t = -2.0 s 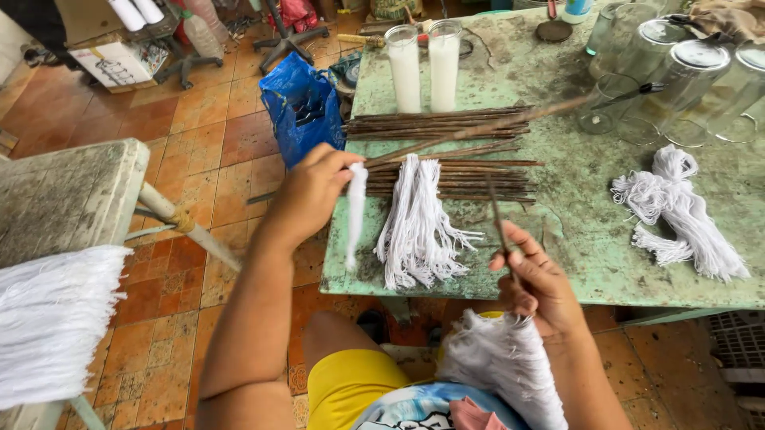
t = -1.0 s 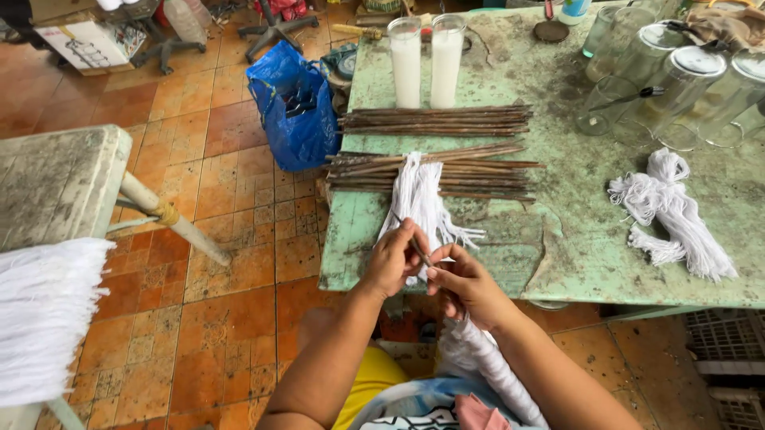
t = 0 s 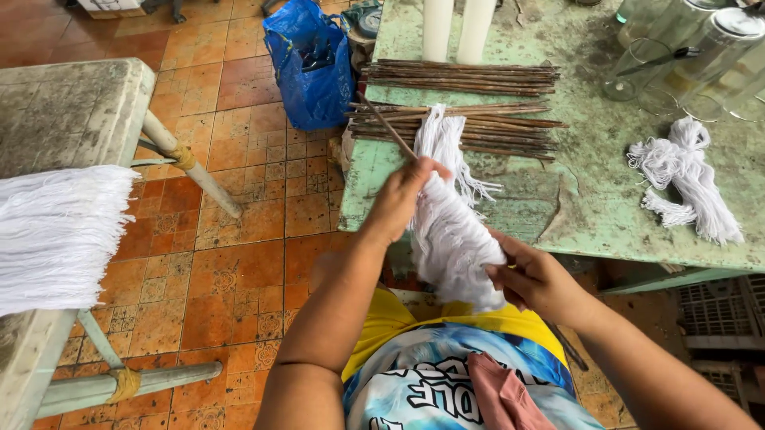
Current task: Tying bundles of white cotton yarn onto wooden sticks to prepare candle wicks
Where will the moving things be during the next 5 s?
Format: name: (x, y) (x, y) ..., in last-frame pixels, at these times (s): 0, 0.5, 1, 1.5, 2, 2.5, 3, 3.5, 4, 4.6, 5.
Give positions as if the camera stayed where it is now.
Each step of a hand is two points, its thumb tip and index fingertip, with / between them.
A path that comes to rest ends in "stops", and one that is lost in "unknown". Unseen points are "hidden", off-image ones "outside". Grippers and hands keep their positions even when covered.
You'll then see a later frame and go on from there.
wooden stick loaded with thick white yarn: (460, 239) (472, 276) (471, 272) (480, 270) (486, 266) stops
left hand: (428, 157)/(449, 171) (476, 240)/(468, 228) (337, 260)/(339, 251) (465, 218)/(464, 213) (470, 231)/(465, 219) (477, 218)/(471, 213) (456, 198)/(461, 200) (456, 208)/(458, 203) (472, 230)/(465, 217) (449, 195)/(453, 197) (453, 207)/(452, 205)
right hand: (490, 271)/(480, 231) (459, 251)/(459, 209) (466, 234)/(464, 227) (476, 228)/(480, 213) (475, 220)/(471, 221) (472, 222)/(471, 222) (477, 215)/(475, 208) (485, 212)/(481, 210) (479, 218)/(475, 216) (481, 218)/(481, 212) (482, 221)/(480, 218)

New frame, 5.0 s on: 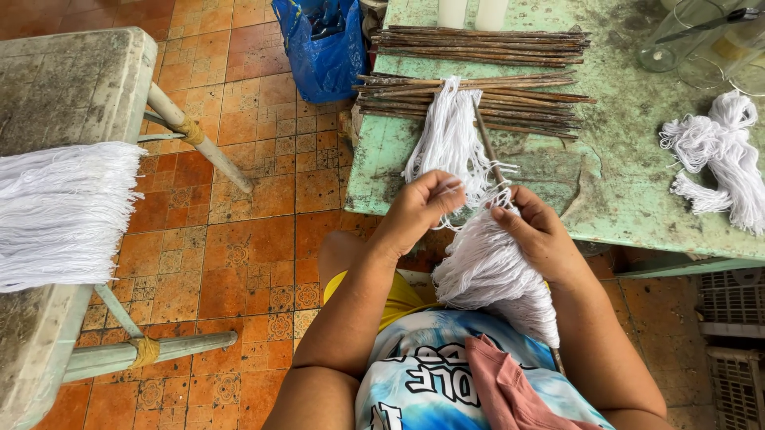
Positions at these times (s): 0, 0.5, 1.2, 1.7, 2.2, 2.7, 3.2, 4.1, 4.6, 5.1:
left hand: (463, 195)/(462, 192) (482, 207)/(480, 199) (456, 178)/(465, 177) (490, 223)/(486, 197) (478, 211)/(480, 202) (476, 204)/(474, 197) (483, 202)/(480, 204) (481, 199)/(475, 211) (454, 169)/(458, 179) (471, 194)/(463, 201)
right hand: (494, 209)/(493, 206) (498, 211)/(494, 206) (494, 214)/(491, 211) (488, 200)/(487, 203) (501, 203)/(495, 202) (494, 208)/(491, 205) (488, 211)/(487, 209) (497, 209)/(492, 206) (492, 218)/(486, 211) (512, 195)/(498, 199)

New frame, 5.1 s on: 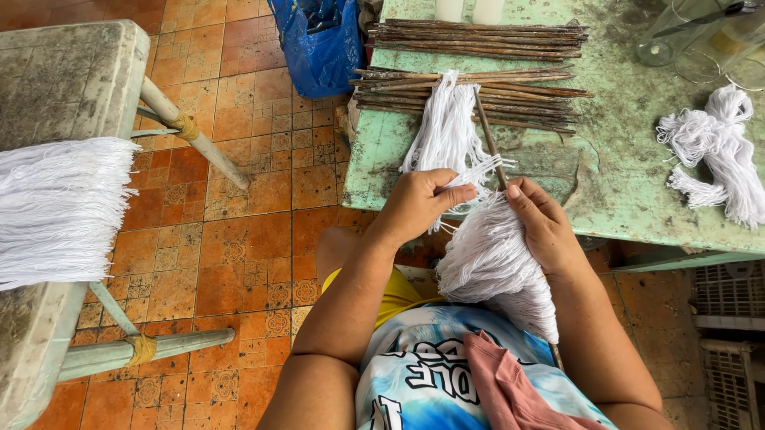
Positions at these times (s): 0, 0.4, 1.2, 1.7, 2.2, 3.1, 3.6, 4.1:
wooden stick loaded with thick white yarn: (501, 257) (502, 255) (504, 255) (477, 270) (484, 264) (490, 263) (491, 262) (497, 265)
left hand: (469, 189)/(461, 196) (468, 191)/(463, 204) (394, 206)/(384, 215) (452, 199)/(477, 155) (466, 221)/(461, 211) (466, 183)/(468, 190) (463, 181)/(456, 194) (468, 198)/(466, 202)
right hand: (510, 189)/(496, 194) (511, 188)/(501, 198) (512, 193)/(493, 207) (469, 206)/(454, 227) (493, 205)/(484, 195) (487, 208)/(485, 213) (497, 211)/(490, 192) (489, 216)/(485, 201)

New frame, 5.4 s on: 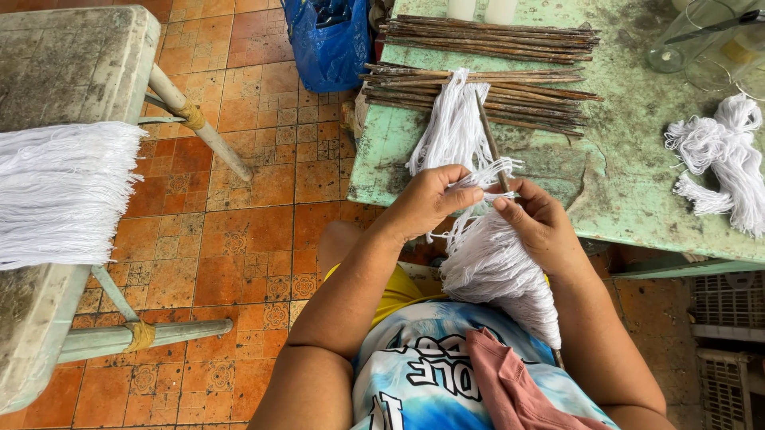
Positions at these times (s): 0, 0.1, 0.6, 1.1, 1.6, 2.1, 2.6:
left hand: (477, 194)/(474, 196) (482, 197)/(477, 197) (476, 166)/(475, 167) (484, 177)/(478, 187) (495, 208)/(489, 204) (473, 165)/(481, 170) (486, 199)/(476, 200)
right hand: (490, 193)/(488, 190) (494, 200)/(495, 199) (486, 210)/(487, 212) (497, 210)/(497, 210) stops

